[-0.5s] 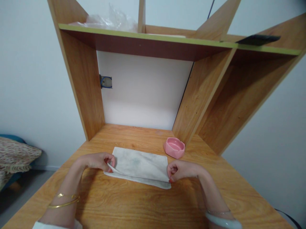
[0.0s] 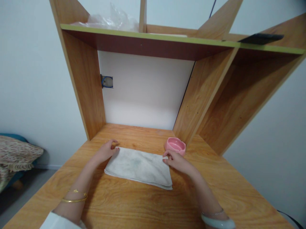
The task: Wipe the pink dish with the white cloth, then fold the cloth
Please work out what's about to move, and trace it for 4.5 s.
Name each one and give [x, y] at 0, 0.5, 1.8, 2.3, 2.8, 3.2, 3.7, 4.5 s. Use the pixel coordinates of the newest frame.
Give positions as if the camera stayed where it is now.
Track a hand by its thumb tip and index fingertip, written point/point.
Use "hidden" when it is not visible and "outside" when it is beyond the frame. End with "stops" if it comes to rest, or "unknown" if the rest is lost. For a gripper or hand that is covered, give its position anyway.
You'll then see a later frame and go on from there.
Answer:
white cloth: [140, 167] [140, 168] [139, 168] [142, 168] [142, 166] [127, 165] [121, 167] [121, 164]
left hand: [119, 149]/[118, 145] [116, 149]/[118, 150] [114, 160]/[113, 165] [136, 168]/[138, 165] [135, 171]/[139, 166] [113, 142]/[116, 142] [107, 140]/[109, 141] [111, 141]/[112, 143]
right hand: [164, 161]/[163, 159] [166, 157]/[164, 157] [165, 167]/[169, 170] [167, 168]/[170, 166] [163, 156]/[165, 159] [134, 149]/[133, 151] [110, 158]/[110, 161] [133, 163]/[143, 169]

